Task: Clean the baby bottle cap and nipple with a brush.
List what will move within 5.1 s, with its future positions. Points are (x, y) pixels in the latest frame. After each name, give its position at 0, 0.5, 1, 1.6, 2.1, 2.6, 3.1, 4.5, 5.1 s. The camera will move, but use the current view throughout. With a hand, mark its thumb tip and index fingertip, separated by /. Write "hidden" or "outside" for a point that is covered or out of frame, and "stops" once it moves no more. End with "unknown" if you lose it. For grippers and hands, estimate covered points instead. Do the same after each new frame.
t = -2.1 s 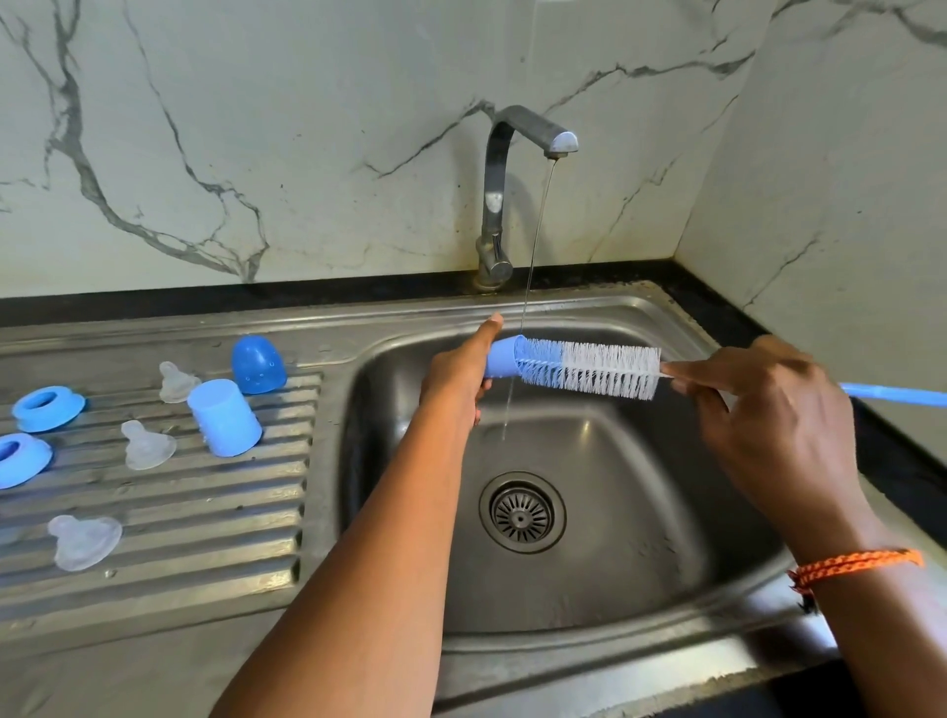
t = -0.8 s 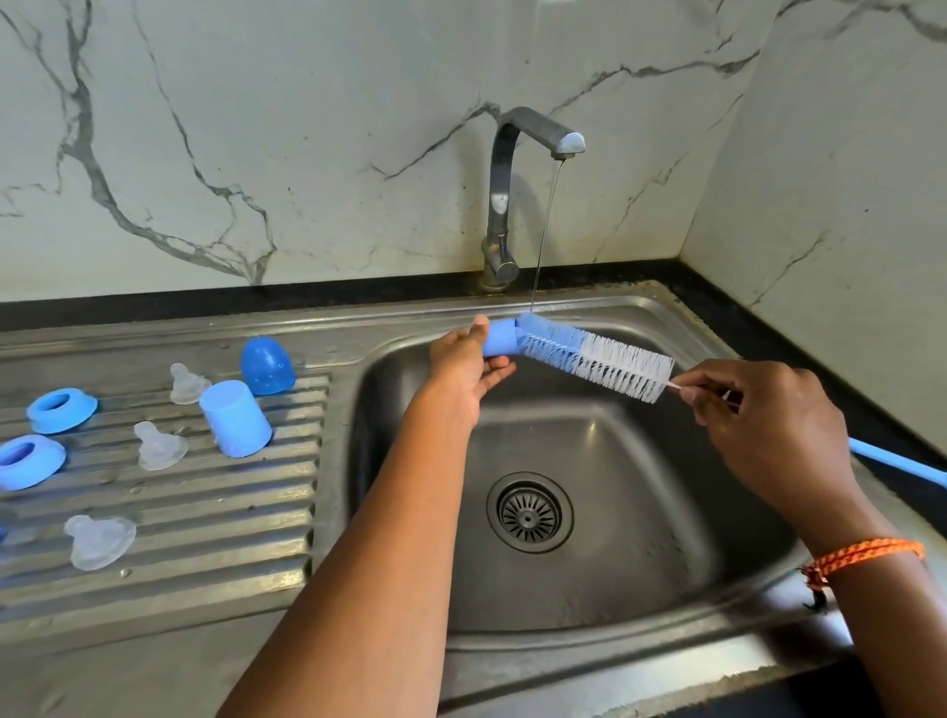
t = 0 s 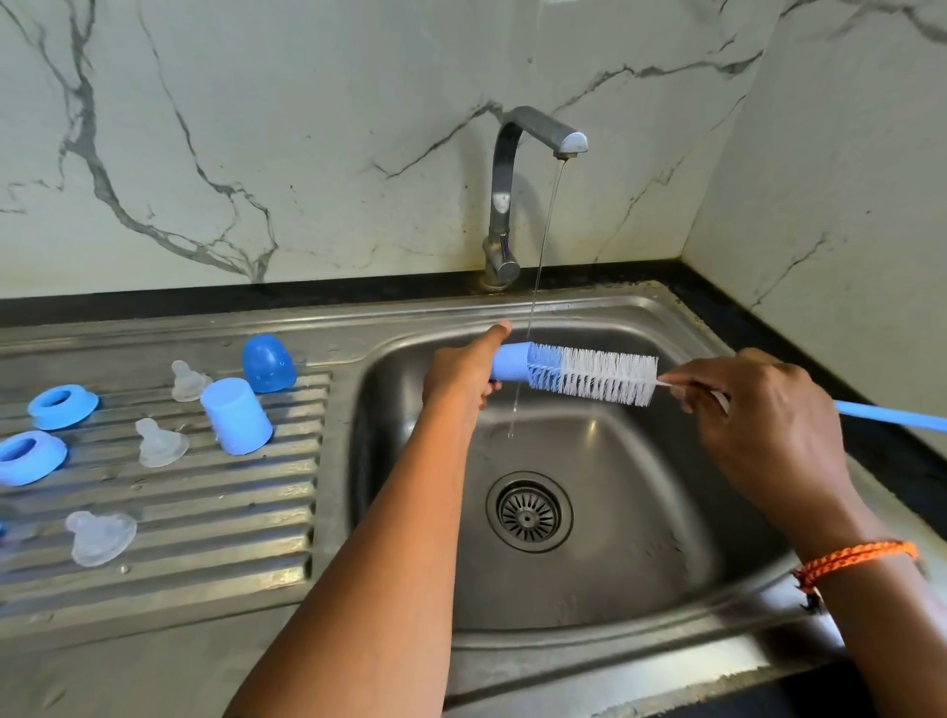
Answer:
blue and white bottle brush: (621, 378) (617, 380) (625, 371) (633, 354) (652, 353) (645, 369) (581, 410) (465, 397) (524, 354)
light blue bottle cap: (511, 363) (518, 345) (510, 346) (504, 324) (518, 336) (505, 320) (426, 368) (217, 488) (211, 489)
left hand: (507, 319)/(498, 362) (507, 353)/(517, 330) (491, 315)/(492, 359) (491, 326)/(500, 317) (501, 350)/(509, 337) (516, 333)/(521, 293) (435, 370)/(434, 333) (206, 508)/(206, 442) (400, 359)/(406, 369)
right hand: (699, 388)/(672, 381) (671, 399)/(655, 402) (692, 389)/(672, 377) (687, 378)/(672, 378) (706, 382)/(686, 381) (702, 401)/(682, 393) (640, 420)/(620, 426) (519, 421)/(501, 436) (574, 387)/(556, 401)

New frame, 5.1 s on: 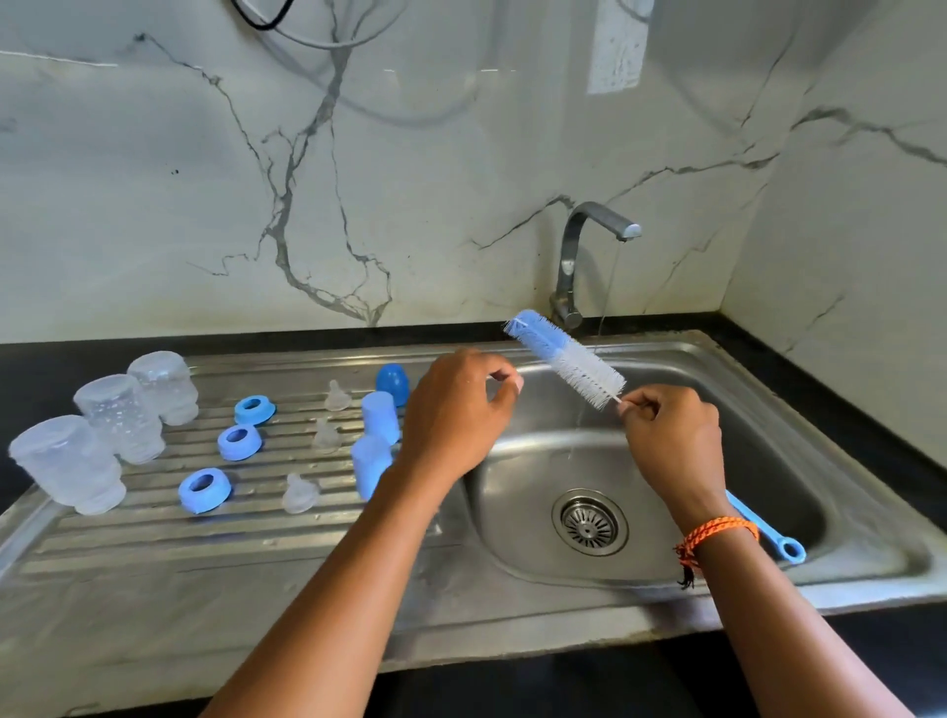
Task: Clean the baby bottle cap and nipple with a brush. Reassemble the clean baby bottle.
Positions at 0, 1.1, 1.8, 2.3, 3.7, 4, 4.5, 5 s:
blue and white bottle brush: (595, 379) (788, 355) (779, 348) (779, 348) (779, 348) hidden hidden hidden
blue screw ring: (204, 490) (204, 490) (204, 490) (204, 490) (238, 441) (266, 437) (280, 448) (270, 443)
clear bottle nipple: (299, 494) (299, 494) (299, 494) (299, 494) (279, 453) (281, 437) (278, 440) hidden
metal faucet handle: (570, 315) (570, 315) (569, 307) (572, 310) (498, 330) stops
left hand: (511, 377)/(514, 384) (559, 389)/(570, 394) (516, 370)/(519, 369) (502, 345)/(515, 335) (209, 426)/(223, 412) (224, 430)/(253, 411) (245, 443)/(271, 420) (235, 437)/(266, 415)
right hand: (633, 405)/(619, 415) (827, 394)/(822, 388) (536, 317)/(533, 321) (525, 307)/(519, 301) (258, 454)/(272, 447) (274, 457)/(253, 433) (287, 444)/(268, 436) (272, 456)/(240, 449)

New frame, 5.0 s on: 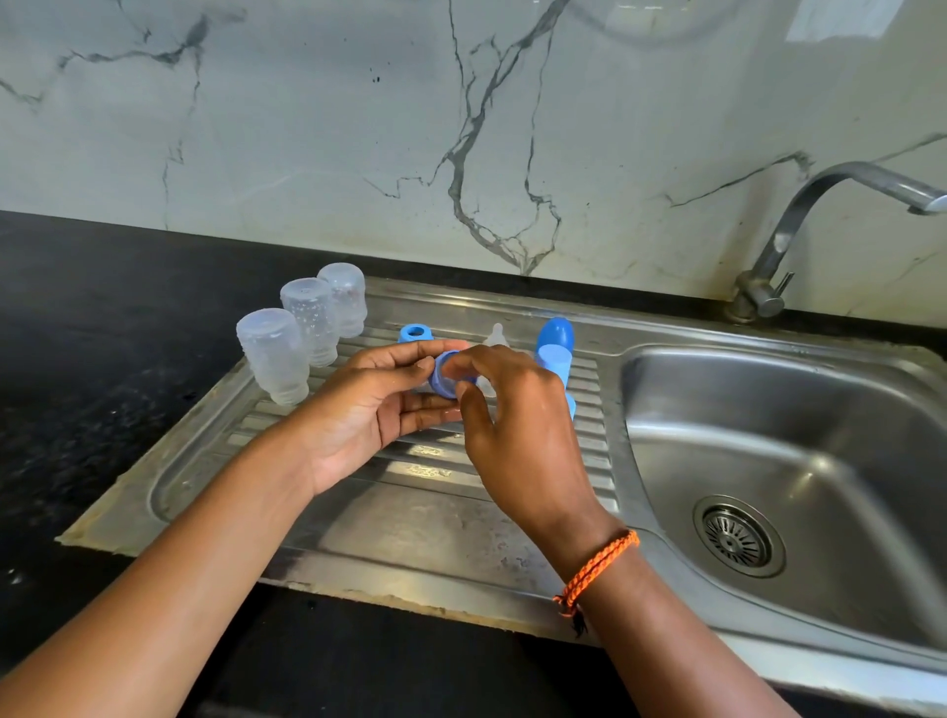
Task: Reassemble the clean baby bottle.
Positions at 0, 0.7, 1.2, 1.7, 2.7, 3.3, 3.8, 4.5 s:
blue screw ring: (447, 375) (425, 362) (439, 359) (433, 361) (419, 382) (433, 383) (429, 369) (422, 427)
clear bottle nipple: hidden hidden (458, 365) (453, 365) (445, 384) (463, 383) (457, 364) (422, 412)
left hand: (438, 362)/(463, 345) (439, 370)/(458, 344) (444, 349)/(473, 327) (443, 368)/(468, 333) (423, 323)/(458, 380) (438, 357)/(460, 369) (424, 335)/(450, 349) (405, 384)/(420, 349)
right hand: (477, 390)/(449, 376) (453, 372)/(445, 365) (461, 369)/(463, 356) (467, 363)/(460, 368) (441, 401)/(436, 367) (456, 386)/(455, 372) (454, 383)/(448, 351) (518, 317)/(517, 314)

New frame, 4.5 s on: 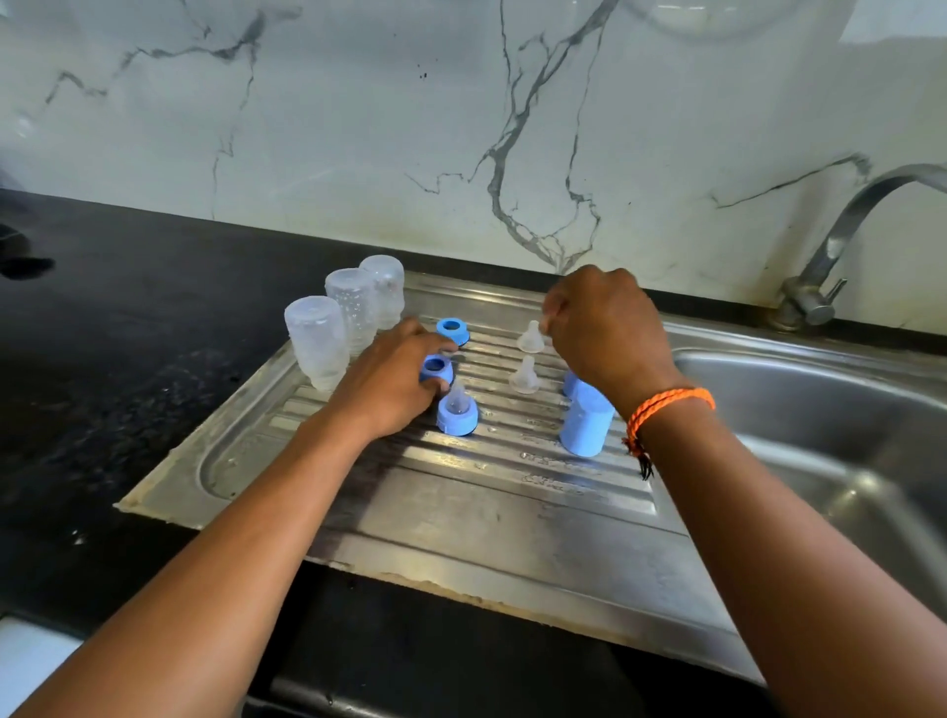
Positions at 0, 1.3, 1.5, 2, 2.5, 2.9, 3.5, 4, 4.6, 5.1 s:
blue screw ring: (436, 372) (504, 353) (500, 348) (498, 346) (497, 339) (499, 346) (498, 331) (492, 338) (489, 337) (484, 376)
clear bottle nipple: (525, 376) (527, 329) (521, 342) (496, 371) (527, 342) (526, 351) (519, 337) (515, 341) (519, 348) (486, 355)
left hand: (441, 376)/(457, 343) (493, 349)/(512, 323) (492, 345)/(509, 322) (497, 344)/(501, 329) (492, 343)/(489, 362) (504, 346)/(483, 362) (500, 325)/(490, 352) (494, 332)/(473, 355) (490, 324)/(483, 344) (445, 328)/(444, 317)
right hand: (559, 314)/(558, 310) (536, 340)/(548, 296) (541, 348)/(527, 335) (528, 361)/(522, 335) (506, 356)/(529, 324) (522, 357)/(533, 330) (540, 350)/(530, 330) (541, 333)/(538, 330) (510, 355)/(517, 332) (489, 353)/(472, 336)

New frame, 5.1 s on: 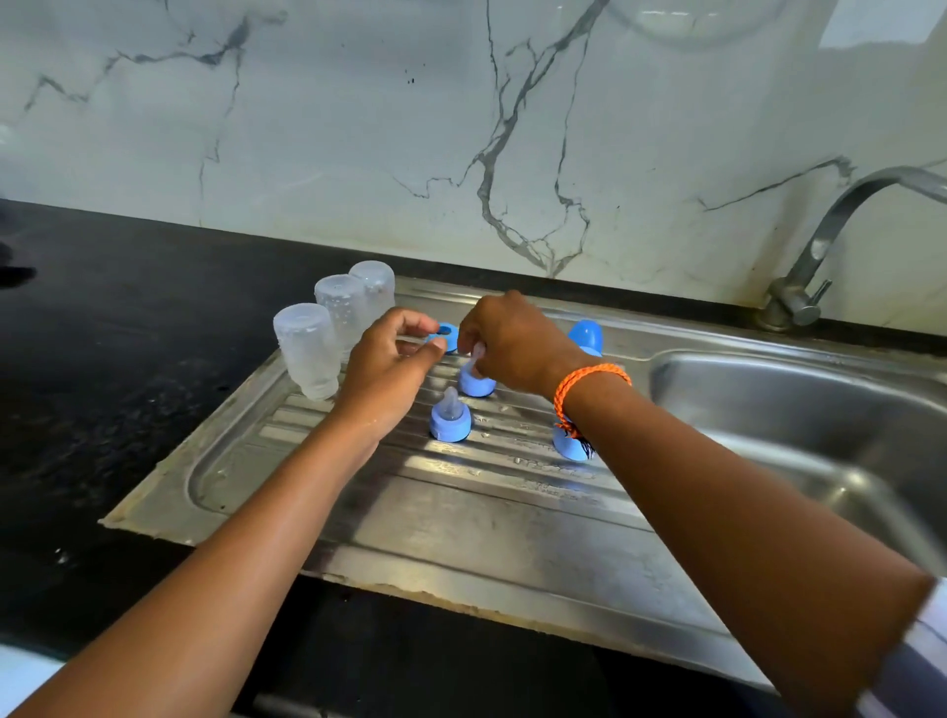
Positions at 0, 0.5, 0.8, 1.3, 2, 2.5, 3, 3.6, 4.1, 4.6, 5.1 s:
bright blue screw ring: (444, 338) (444, 338) (455, 325) (525, 311) (559, 351) (577, 346) (564, 345) (564, 359) (554, 353) (549, 350) (544, 354)
clear bottle nipple: hidden hidden (510, 337) (586, 292) (567, 345) (573, 347) (578, 349) (572, 366) (562, 354) (557, 351) (558, 359)
left hand: (436, 334)/(436, 323) (437, 352)/(455, 313) (445, 333)/(459, 311) (519, 313)/(512, 292) (547, 366)/(537, 334) (547, 348)/(544, 348) (539, 340)/(549, 366) (546, 351)/(561, 335) (544, 332)/(574, 320) (532, 330)/(569, 319) (531, 334)/(567, 336)
right hand: (481, 358)/(464, 341) (507, 339)/(497, 315) (516, 336)/(499, 326) (601, 276)/(600, 288) (584, 349)/(564, 345) (569, 360)/(582, 317) (559, 365)/(585, 319) (577, 365)/(585, 345) (578, 366)/(572, 357) (577, 364)/(569, 348) (581, 355)/(579, 357)

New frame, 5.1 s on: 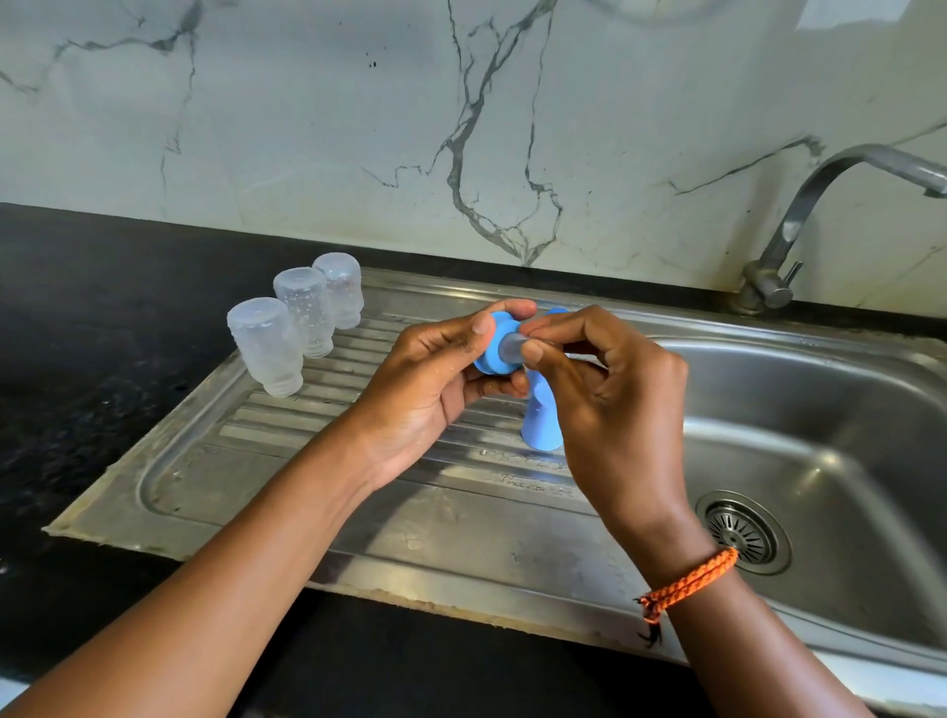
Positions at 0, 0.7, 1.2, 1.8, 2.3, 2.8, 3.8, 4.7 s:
blue screw ring: (425, 421) (425, 421) (425, 421) (425, 421) (425, 421) (425, 421) (483, 334) (526, 348)
bright blue screw ring: (497, 343) (493, 353) (460, 366) (443, 346) (447, 305) (449, 329) (451, 328) hidden
clear bottle nipple: (415, 398) (415, 398) (415, 398) (415, 398) (415, 398) (415, 398) (516, 338) hidden
clear bottle nipple: (513, 348) (524, 360) (492, 367) (465, 329) (454, 288) (454, 293) (452, 309) hidden
clear baby bottle: (266, 345) (266, 345) (266, 345) (266, 345) (266, 345) (266, 345) (360, 292) (462, 336)
left hand: (486, 323)/(526, 325) (503, 334)/(520, 324) (461, 286)/(487, 382) (428, 278)/(473, 331) (346, 281)/(379, 309) (381, 295)/(403, 322) (342, 244)/(362, 271) (456, 367)/(450, 280)
right hand: (535, 343)/(532, 346) (500, 367)/(515, 343) (488, 385)/(488, 352) (462, 359)/(479, 298) (462, 283)/(461, 283) (451, 313)/(467, 288) (483, 351)/(488, 307) (542, 319)/(528, 353)

